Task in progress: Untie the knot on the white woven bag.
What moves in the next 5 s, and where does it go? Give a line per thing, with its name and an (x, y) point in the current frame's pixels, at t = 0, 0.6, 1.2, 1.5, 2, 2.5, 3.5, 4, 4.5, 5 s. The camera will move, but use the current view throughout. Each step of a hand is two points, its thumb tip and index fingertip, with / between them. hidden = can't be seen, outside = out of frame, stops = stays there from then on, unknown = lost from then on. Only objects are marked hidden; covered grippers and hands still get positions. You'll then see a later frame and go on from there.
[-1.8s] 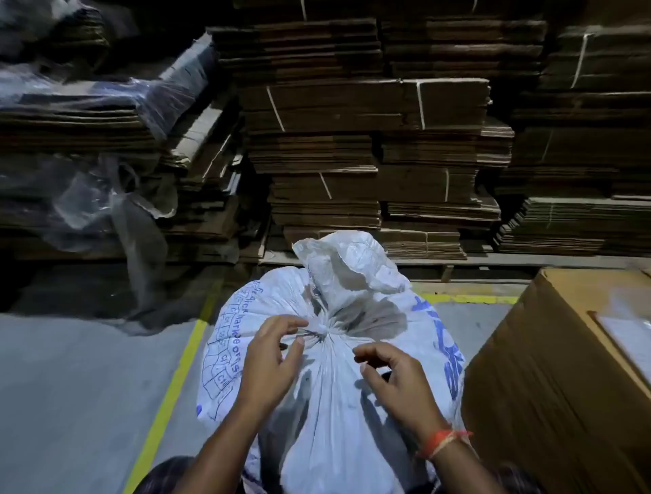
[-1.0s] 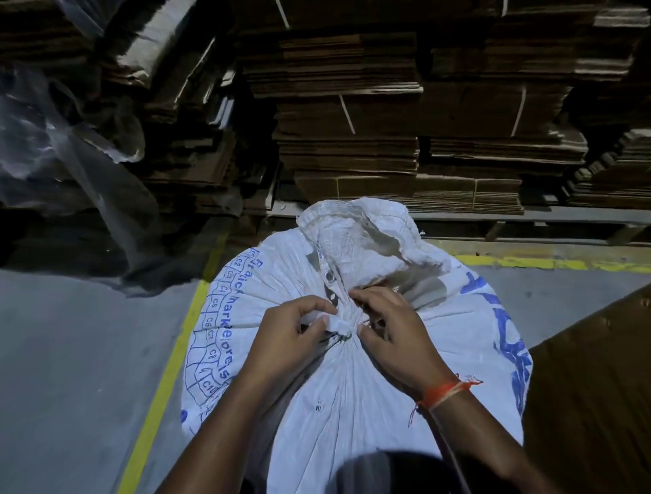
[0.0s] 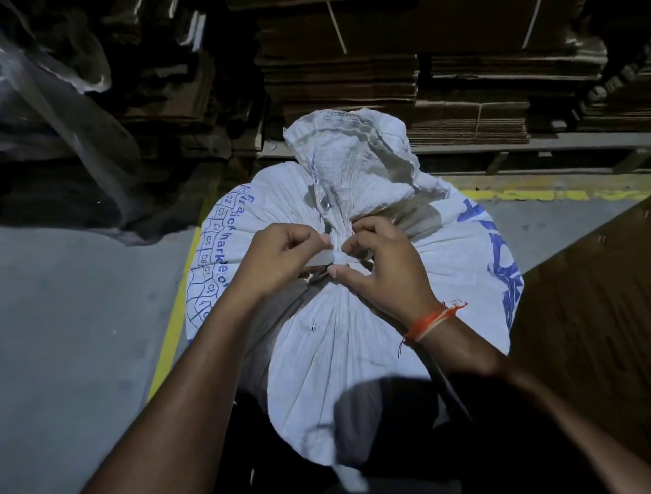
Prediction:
white tie rope: (336, 259) (339, 265) (339, 268) (340, 265) (340, 268) (341, 270) stops
left hand: (326, 238)/(326, 255) (321, 259)/(331, 249) (324, 262)/(327, 265) (334, 266)/(327, 266) (323, 263)/(329, 267) (326, 265)/(329, 269) (329, 269)/(333, 274) (322, 267)/(323, 269) (324, 270)/(325, 272) (325, 271)/(327, 273)
right hand: (332, 270)/(347, 256) (339, 275)/(346, 262) (338, 278)/(347, 262) (342, 275)/(355, 268) (342, 273)/(348, 265) (342, 275)/(346, 266) (343, 277)/(346, 268) (345, 275)/(351, 272) (344, 280)/(349, 272) (344, 281)/(347, 272)

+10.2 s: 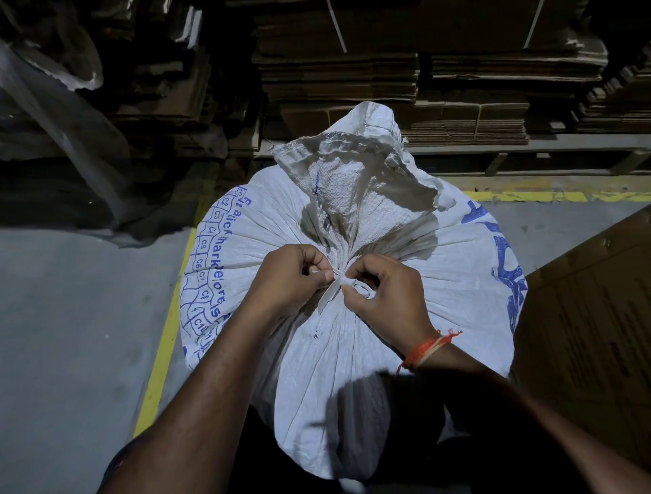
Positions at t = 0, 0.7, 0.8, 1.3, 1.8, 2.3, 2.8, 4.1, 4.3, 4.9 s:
left hand: (329, 276)/(328, 277) (327, 277)/(326, 277) (325, 279)/(326, 279) (328, 281)/(333, 284) (327, 278)/(328, 279) (325, 277)/(329, 280) (328, 274)/(334, 280) (334, 286)/(343, 280) stops
right hand: (346, 287)/(349, 280) (346, 287)/(351, 282) (346, 288)/(351, 281) (346, 287)/(350, 282) (346, 287)/(350, 280) (346, 288)/(349, 281) (345, 287)/(349, 281) (366, 307)/(379, 311) (362, 312)/(379, 316) (371, 291)/(375, 293)

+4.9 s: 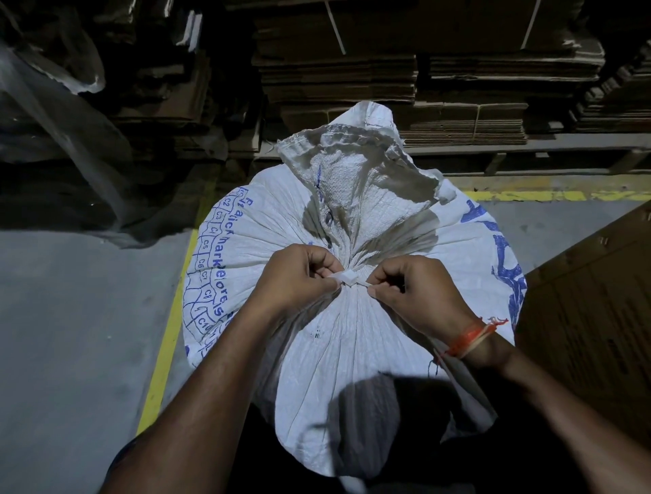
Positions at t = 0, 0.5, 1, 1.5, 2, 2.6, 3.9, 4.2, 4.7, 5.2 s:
left hand: (335, 284)/(342, 279) (330, 260)/(331, 257) (337, 281)/(332, 264) (336, 280)/(332, 264) (338, 280)/(332, 276) (343, 284)/(336, 282) stops
right hand: (371, 289)/(374, 291) (372, 290)/(371, 291) (368, 289)/(371, 292) (364, 288)/(361, 286) (365, 286)/(367, 290) (364, 287)/(366, 293) (365, 292)/(370, 297) (373, 292)/(377, 296) (366, 289)/(370, 294) (377, 291)/(380, 298)

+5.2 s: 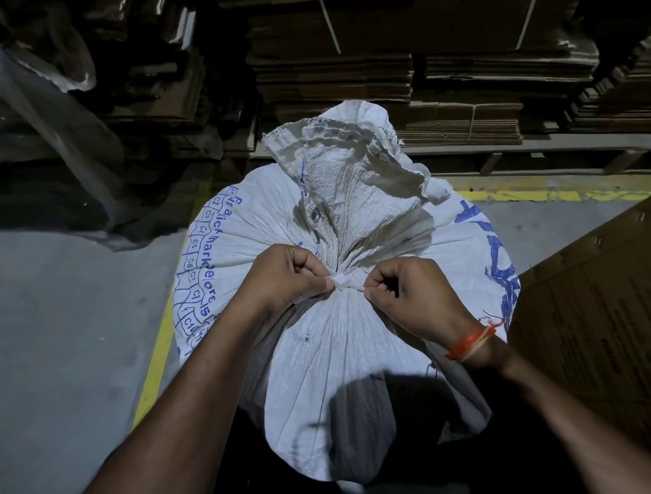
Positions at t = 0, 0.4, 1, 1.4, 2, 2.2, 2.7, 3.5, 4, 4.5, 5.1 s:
right hand: (370, 292)/(373, 299) (363, 290)/(365, 295) (362, 294)/(366, 297) (364, 293)/(365, 300) (360, 292)/(362, 296) (373, 296)/(373, 297) (364, 292)/(366, 295) (374, 291)/(363, 294) (364, 291)/(357, 286) (366, 292)/(363, 291) (357, 290)/(361, 295)

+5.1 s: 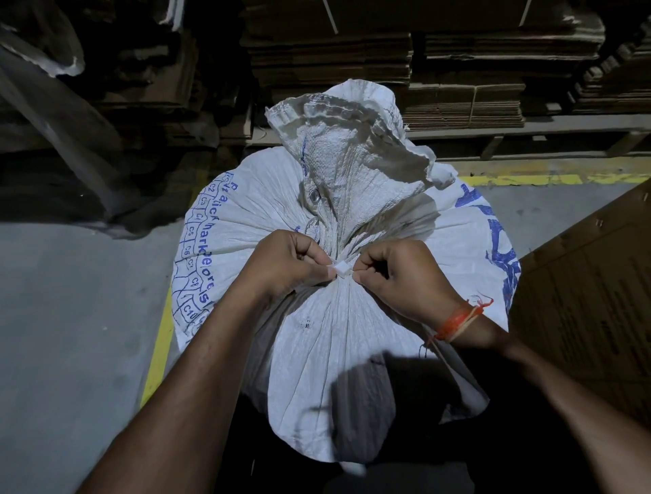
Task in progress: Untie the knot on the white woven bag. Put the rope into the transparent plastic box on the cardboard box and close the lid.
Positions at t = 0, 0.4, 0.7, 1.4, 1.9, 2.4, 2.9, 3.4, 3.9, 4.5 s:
white tie rope: (343, 268) (344, 268) (344, 268) (344, 266) (345, 266) (391, 257) (439, 302) (513, 305) (543, 244) outside
left hand: (333, 278)/(329, 272) (333, 277)/(327, 271) (332, 278)/(328, 272) (327, 265)/(332, 262) (326, 261)/(328, 266) (315, 251)/(317, 230) (402, 274)/(419, 249) (401, 255)/(406, 251) (467, 252)/(486, 254) (646, 270)/(639, 256)
right hand: (357, 274)/(360, 279) (370, 277)/(371, 284) (360, 274)/(365, 283) (337, 273)/(344, 267) (354, 266)/(370, 269) (406, 282)/(403, 270) (465, 336)/(459, 326) (532, 328)/(530, 309) (570, 316)/(570, 311) outside

